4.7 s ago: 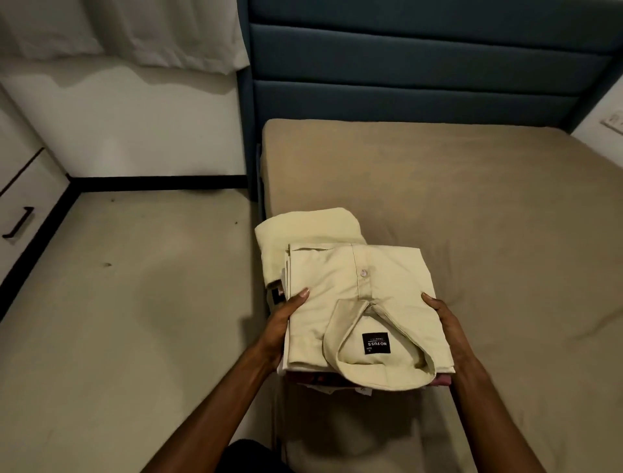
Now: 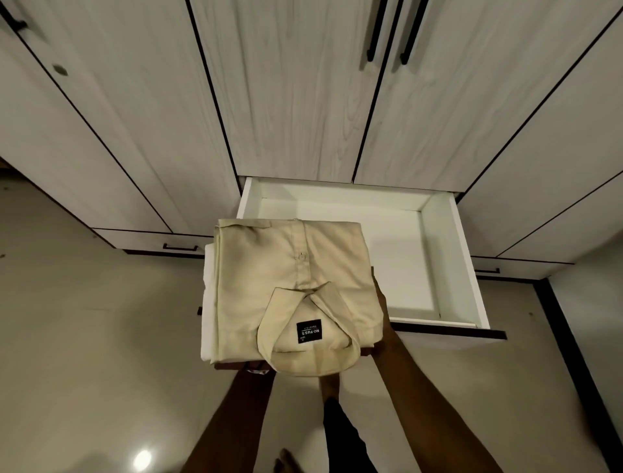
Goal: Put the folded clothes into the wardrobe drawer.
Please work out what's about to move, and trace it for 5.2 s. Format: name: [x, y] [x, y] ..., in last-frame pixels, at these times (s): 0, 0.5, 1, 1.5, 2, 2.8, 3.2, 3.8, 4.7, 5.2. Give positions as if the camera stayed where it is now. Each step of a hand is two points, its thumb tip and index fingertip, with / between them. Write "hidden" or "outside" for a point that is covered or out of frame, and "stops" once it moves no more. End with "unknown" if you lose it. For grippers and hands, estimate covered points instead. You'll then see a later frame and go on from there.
stack of folded shirts with cream collared shirt on top: hidden hidden [344, 242] [341, 250] [340, 248] [341, 254] [341, 254] [341, 254] [341, 254] hidden
white drawer with wood-grain front and black handle: [385, 263] [385, 263] [385, 263] [385, 263] [385, 263] [385, 263] [338, 262] [343, 262] [345, 215] [342, 194]

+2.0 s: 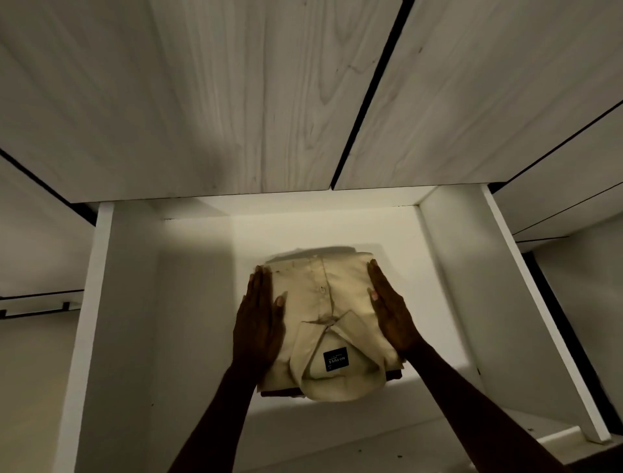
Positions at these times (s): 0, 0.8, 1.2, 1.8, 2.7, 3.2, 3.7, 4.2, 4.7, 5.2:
white drawer with wood-grain front and black handle: [326, 341] [326, 341] [340, 362] [350, 366] [328, 277] [313, 222] stops
left hand: [278, 298]/[265, 270] [299, 468]/[281, 413] outside outside [320, 405]/[267, 315] [319, 262]/[257, 203] [333, 247]/[258, 211] [328, 221]/[315, 198] [466, 309]/[458, 250] outside
right hand: [373, 291]/[372, 266] [411, 426]/[410, 404] outside outside [379, 367]/[390, 298] [342, 262]/[358, 202] [313, 245]/[346, 209] [349, 271]/[370, 221] [497, 350]/[557, 323] unknown

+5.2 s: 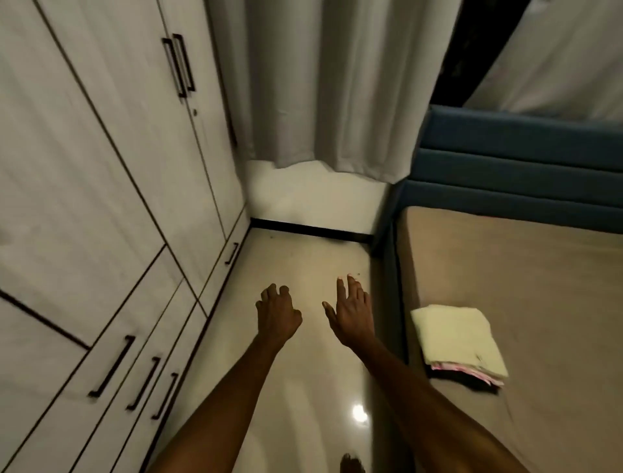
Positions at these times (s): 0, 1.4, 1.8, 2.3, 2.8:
left hand: [293, 312]/[285, 292] [456, 332]/[431, 335] [447, 335]/[437, 338] [459, 341]/[446, 340] [455, 339]/[444, 345]
right hand: [324, 298]/[341, 281] [507, 338]/[506, 351] [493, 342]/[487, 352] [495, 351]/[487, 355] [497, 359]/[487, 359]

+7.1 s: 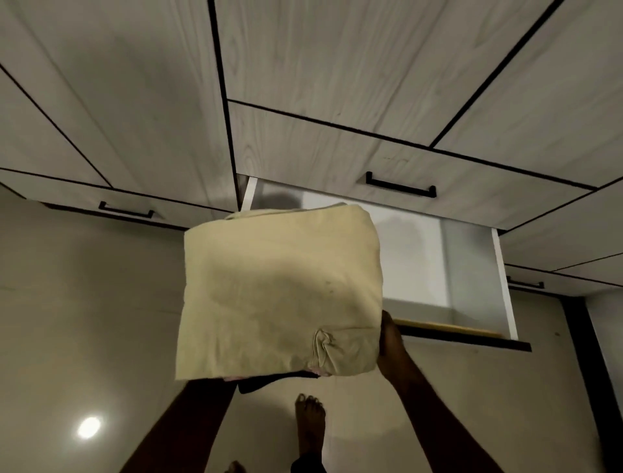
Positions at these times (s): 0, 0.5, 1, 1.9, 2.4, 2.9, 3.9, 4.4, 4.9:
stack of folded clothes with beige trousers on top: hidden hidden [373, 306] [359, 282] [360, 278] [364, 281] [365, 305] stops
white drawer with black handle and yellow inner strip: [399, 273] [399, 273] [399, 273] [399, 273] [399, 273] [399, 273] [384, 356] [380, 307] [380, 230]

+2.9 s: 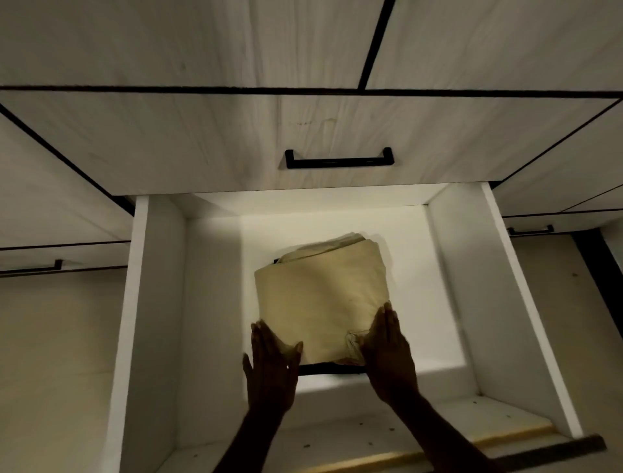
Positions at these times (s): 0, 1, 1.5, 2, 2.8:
stack of folded clothes with beige trousers on top: [323, 302] [327, 341] [327, 341] [327, 341] hidden
white drawer with black handle and yellow inner strip: [329, 336] [328, 371] [326, 324] [317, 249] [308, 208]
left hand: [298, 347]/[266, 331] outside outside/[305, 442] [302, 305]/[288, 271] [312, 245]/[284, 197]
right hand: [362, 336]/[383, 313] outside outside/[375, 421] [331, 325]/[349, 262] [306, 255]/[338, 196]

